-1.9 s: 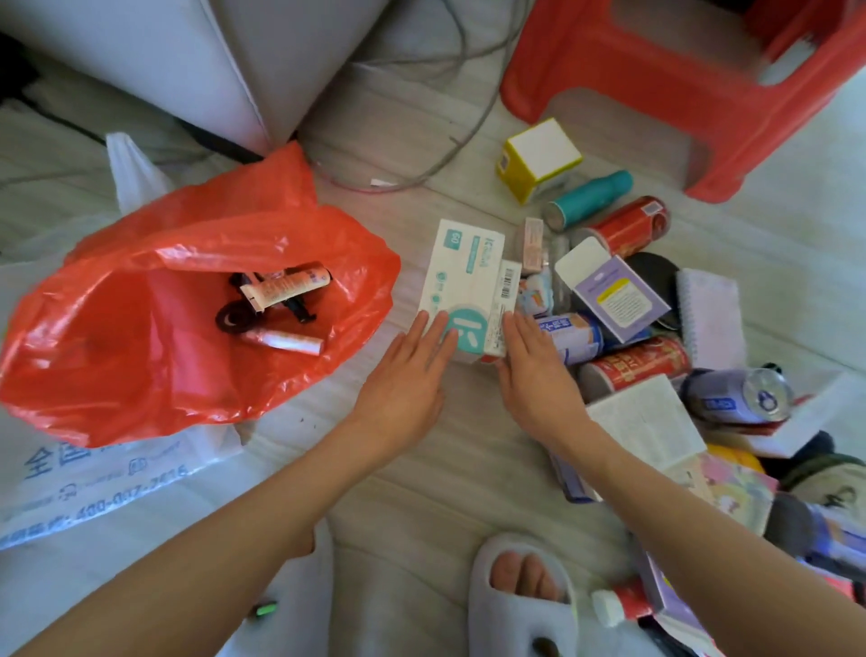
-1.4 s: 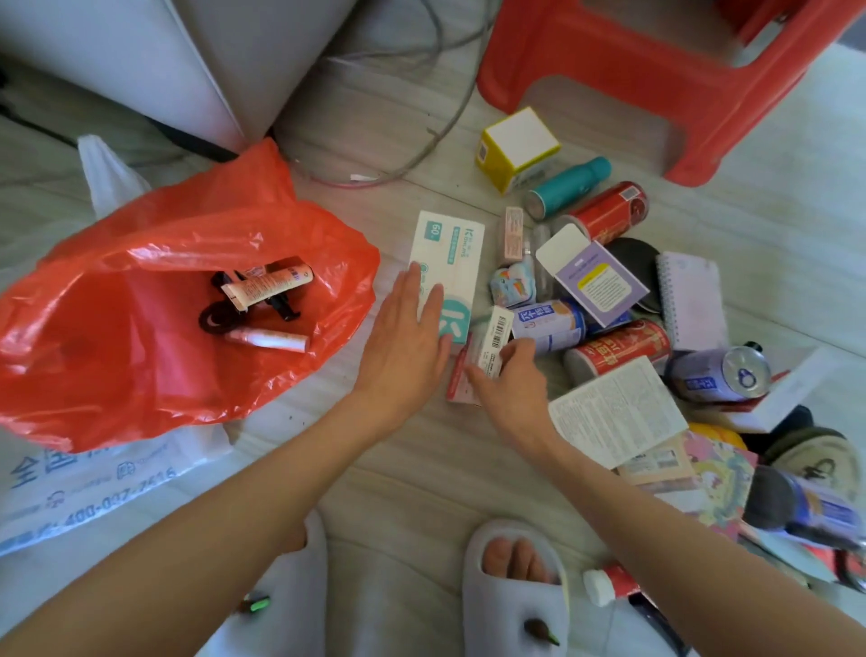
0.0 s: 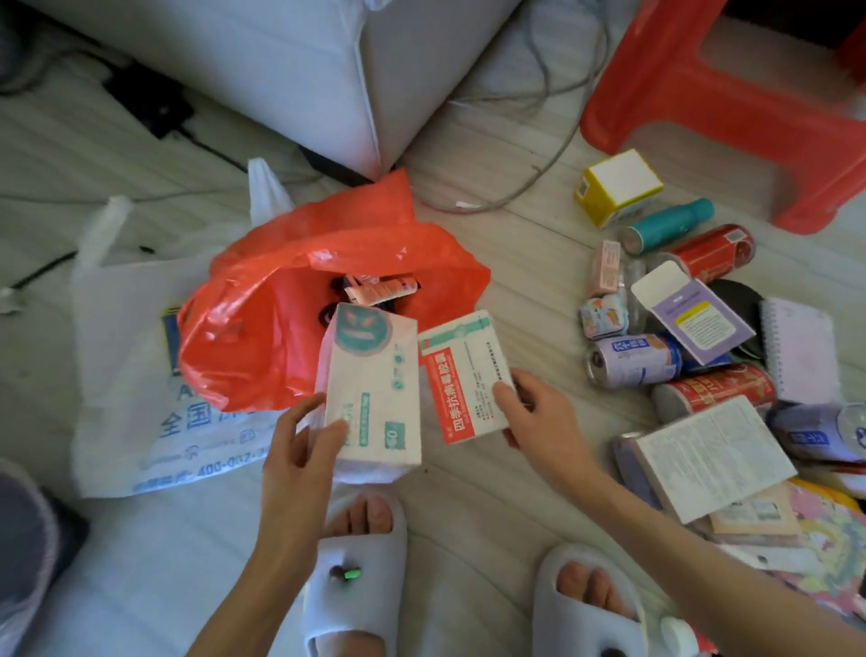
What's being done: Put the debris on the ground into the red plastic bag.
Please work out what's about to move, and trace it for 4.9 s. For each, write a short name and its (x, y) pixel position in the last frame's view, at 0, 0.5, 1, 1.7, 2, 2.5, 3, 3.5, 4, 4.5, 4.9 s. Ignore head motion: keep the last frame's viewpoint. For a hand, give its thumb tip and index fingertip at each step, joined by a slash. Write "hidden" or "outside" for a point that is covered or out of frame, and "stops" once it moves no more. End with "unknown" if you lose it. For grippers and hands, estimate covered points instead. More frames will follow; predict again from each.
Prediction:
red plastic bag: (318, 291) (318, 291) (338, 286) (498, 217) (516, 248) (507, 234) (507, 234) (507, 234) (507, 234) (507, 234) (509, 222)
white and teal mask box: (371, 390) (334, 320) (521, 299) stops
red and white medicine box: (465, 377) (578, 211) stops
white box with fine print: (712, 458) (712, 458) (712, 458) (712, 458) (712, 458) (712, 458) (728, 461) (761, 480) (721, 440) (568, 181) (568, 181)
lavender and blue can: (633, 467) (633, 467) (633, 467) (633, 467) (633, 467) (633, 467) (633, 467) (661, 472) (589, 436) (510, 270) (546, 247)
left hand: (339, 420)/(332, 396) (363, 347)/(320, 319) (301, 294)/(276, 235) (408, 109)/(429, 90) (445, 234)/(418, 173) (575, 472)/(577, 428) (624, 473)/(649, 418) (686, 521)/(637, 409) (608, 471)/(566, 380) (525, 309)/(502, 222) (568, 275)/(534, 226)
right hand: (488, 380)/(482, 386) (424, 305)/(421, 304) (454, 264)/(459, 249) (658, 121)/(646, 152) (643, 226)/(662, 212) (751, 478)/(773, 444) (706, 482)/(696, 486) (753, 497)/(734, 489) (764, 449)/(729, 459) (603, 254)/(584, 264) (621, 209)/(629, 207)

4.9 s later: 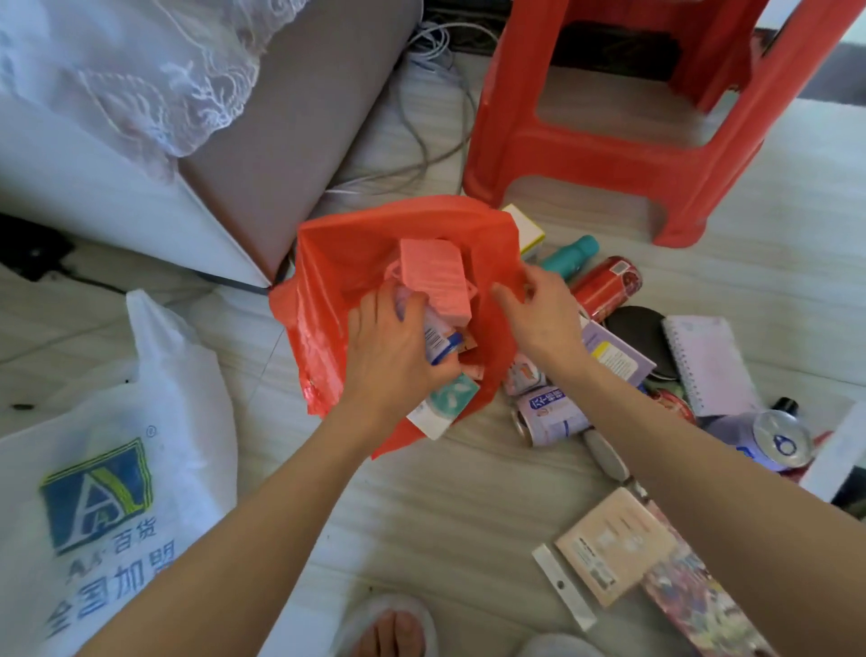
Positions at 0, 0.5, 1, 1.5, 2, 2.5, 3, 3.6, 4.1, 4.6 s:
red plastic bag: (399, 305) (412, 305) (405, 312) (405, 302) (383, 333) (407, 422) (419, 421) (358, 363) (376, 418) (390, 405)
lavender and blue can: (430, 332) (443, 320) (414, 324) (414, 324) (414, 324) (414, 324) (414, 324) (414, 324) hidden hidden
left hand: (455, 357)/(416, 311) (461, 335)/(434, 289) (353, 397)/(310, 389) (310, 377)/(319, 391) (189, 310)/(216, 354) (242, 426)/(245, 467) (316, 345)/(295, 348) (133, 277)/(145, 279) (155, 393)/(163, 375) (296, 536)/(338, 493)
right hand: (491, 281)/(502, 274) (520, 264)/(519, 298) (496, 296)/(529, 276) (502, 314)/(503, 338) (517, 208)/(521, 257) (533, 360)/(564, 398) (452, 324)/(487, 322) (490, 207)/(488, 241) (519, 334)/(519, 357) (507, 418)/(528, 388)

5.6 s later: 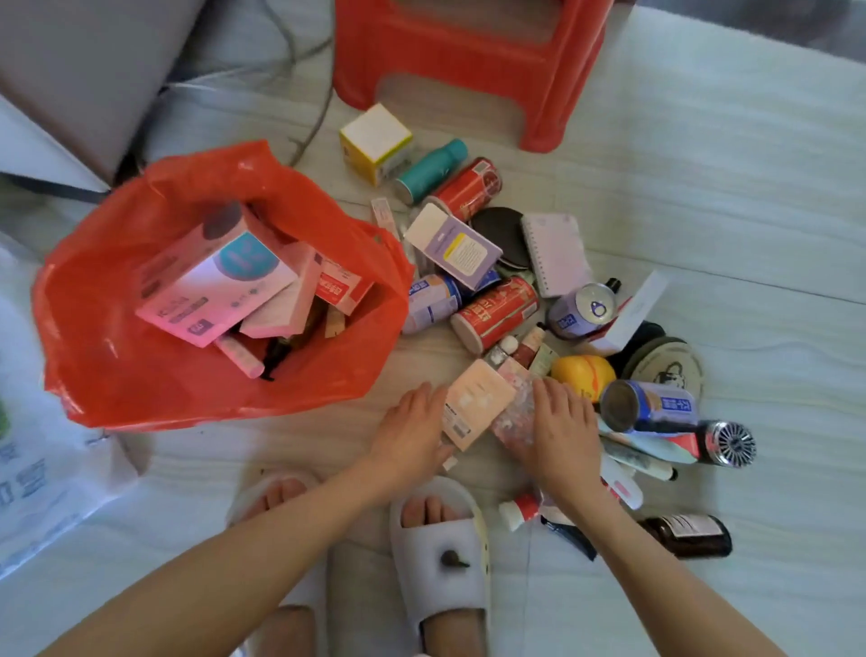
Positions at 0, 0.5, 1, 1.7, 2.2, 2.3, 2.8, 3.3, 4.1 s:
flat peach packet: (474, 404) (483, 412) (243, 355) stops
colorful cartoon booklet: (517, 406) (526, 410) (414, 341) (322, 282) stops
lavender and blue can: (430, 301) (430, 301) (430, 301) (430, 301) (430, 301) (430, 301) (436, 304) (429, 361) (222, 325)
red can: (495, 313) (495, 313) (495, 313) (495, 313) (495, 313) (490, 311) (496, 316) (512, 345) (276, 258)
left hand: (455, 442)/(445, 381) (461, 423)/(455, 410) (210, 376)/(204, 325) (254, 375)/(258, 326) (405, 383)/(416, 356) (426, 352)/(435, 334) (427, 353)/(437, 298) (439, 375)/(424, 339) (243, 359)/(214, 308)
right hand: (508, 444)/(540, 396) (536, 400)/(535, 397) (440, 326)/(438, 327) (397, 321)/(409, 287) (479, 338)/(506, 300) (466, 321)/(508, 281) (467, 335)/(509, 291) (488, 362)/(522, 310) (257, 291)/(266, 208)

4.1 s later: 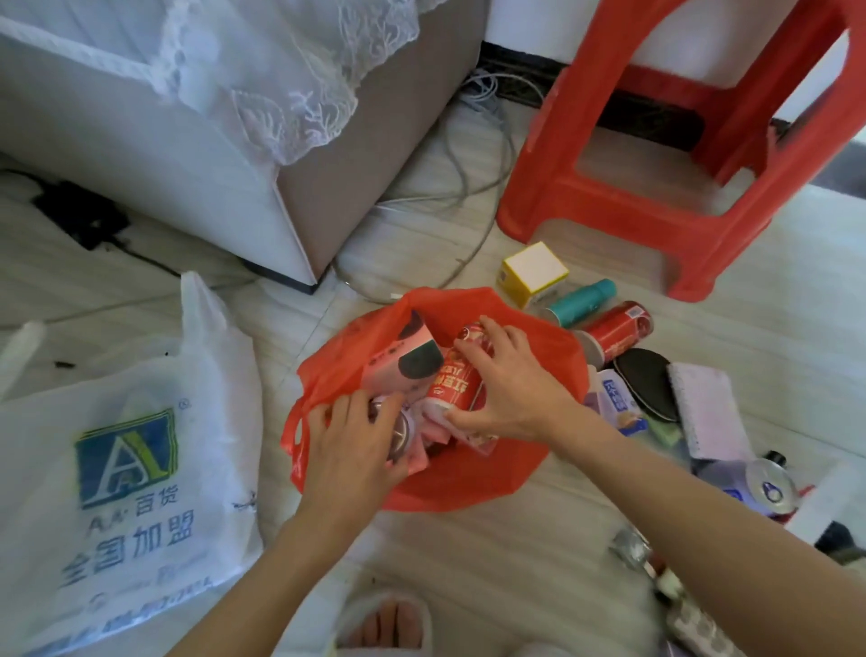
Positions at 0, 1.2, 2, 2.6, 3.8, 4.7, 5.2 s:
red plastic bag: (436, 400) (421, 398) (407, 396) (402, 398) (401, 388) stops
lavender and blue can: (390, 427) (332, 446) stops
red can: (459, 378) (455, 374) (463, 354) (476, 324) stops
lavender and blue can with black spoon: (849, 649) (849, 649) (849, 649) (849, 649) (849, 649) outside (777, 619)
left hand: (404, 466)/(392, 412) (283, 422)/(286, 420) (394, 344)/(388, 295) (409, 282)/(404, 284) unknown
right hand: (440, 408)/(457, 331) (453, 404)/(446, 357) (491, 389)/(464, 345) (517, 331)/(551, 290) unknown

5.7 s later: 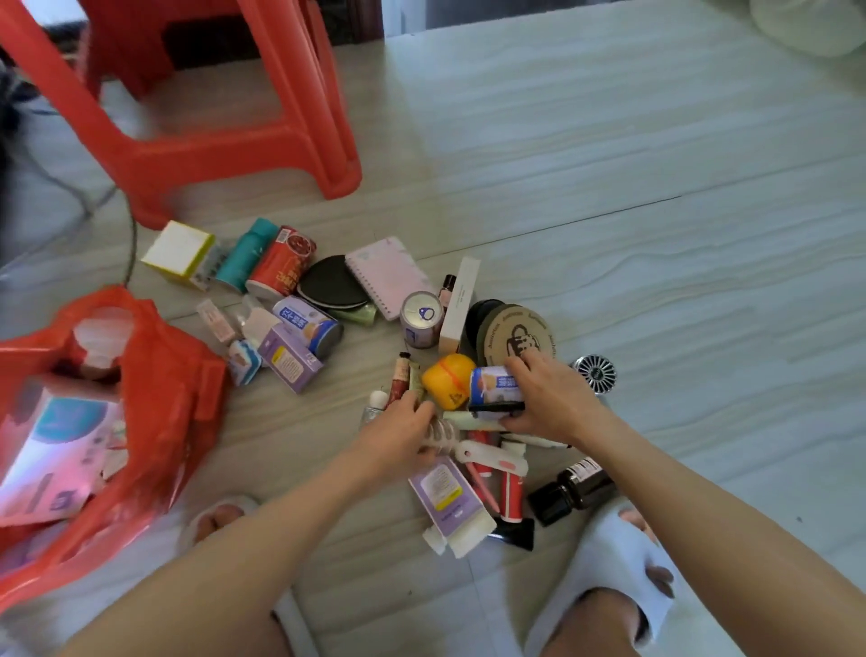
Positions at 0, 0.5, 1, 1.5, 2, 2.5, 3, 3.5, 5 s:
red plastic bag: (95, 433) (95, 433) (95, 433) (95, 433) (95, 433) (151, 447) (116, 434) (96, 429) (106, 409)
lavender and blue can with black spoon: (498, 389) (254, 326) (89, 380) (117, 357) (100, 317) (98, 324) (129, 341) (117, 337) (117, 337)
ribbed beige bottle: (436, 433) (134, 343) (13, 424) (69, 387) (80, 370) stops
white and pink folding comb: (491, 458) (491, 458) hidden hidden hidden hidden hidden hidden (471, 454)
left hand: (439, 449)/(433, 415) (119, 355)/(117, 296) (18, 437)/outside (93, 424)/(74, 396) (54, 351)/(47, 322) (105, 299)/(93, 311) (121, 354)/(114, 340) (39, 330)/(49, 327) (434, 501)/(450, 449)
right hand: (496, 413)/(504, 365) (223, 359)/(271, 333) (28, 390)/(119, 381) (87, 362)/(131, 329) (121, 350)/(150, 332) (176, 321)/(196, 323) (180, 274)/(171, 278) (73, 244)/(54, 251) (497, 488)/(501, 471)

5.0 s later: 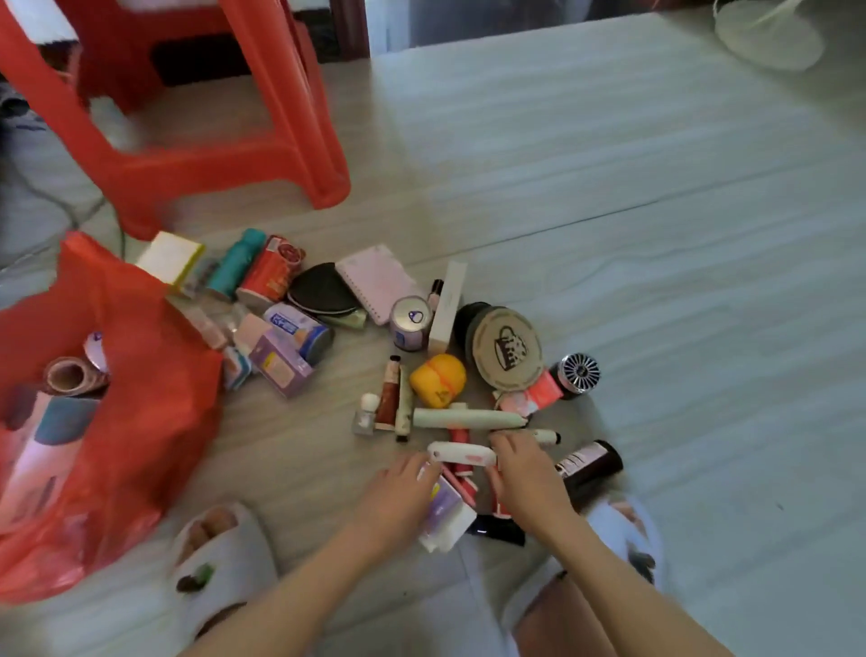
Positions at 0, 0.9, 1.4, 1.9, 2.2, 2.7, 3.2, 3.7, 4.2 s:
open purple carton: (442, 512) (355, 441) outside (92, 432) (87, 440) stops
white and pink folding comb: (463, 454) (411, 418) (10, 433) (111, 387) (109, 413) hidden hidden hidden hidden
left hand: (427, 500)/(441, 449) (325, 483)/(312, 422) outside (59, 501)/(77, 479) (68, 516)/(78, 509) (218, 463)/(268, 406) (387, 421)/(387, 383) (421, 413)/(384, 393) (413, 415)/(388, 399)
right hand: (489, 486)/(492, 469) (427, 409)/(423, 399) (52, 416)/(36, 431) (152, 437)/(123, 412) (142, 450)/(139, 453) (396, 446)/(385, 406) (473, 441)/(464, 415) (495, 454)/(491, 429) (478, 447)/(479, 423)

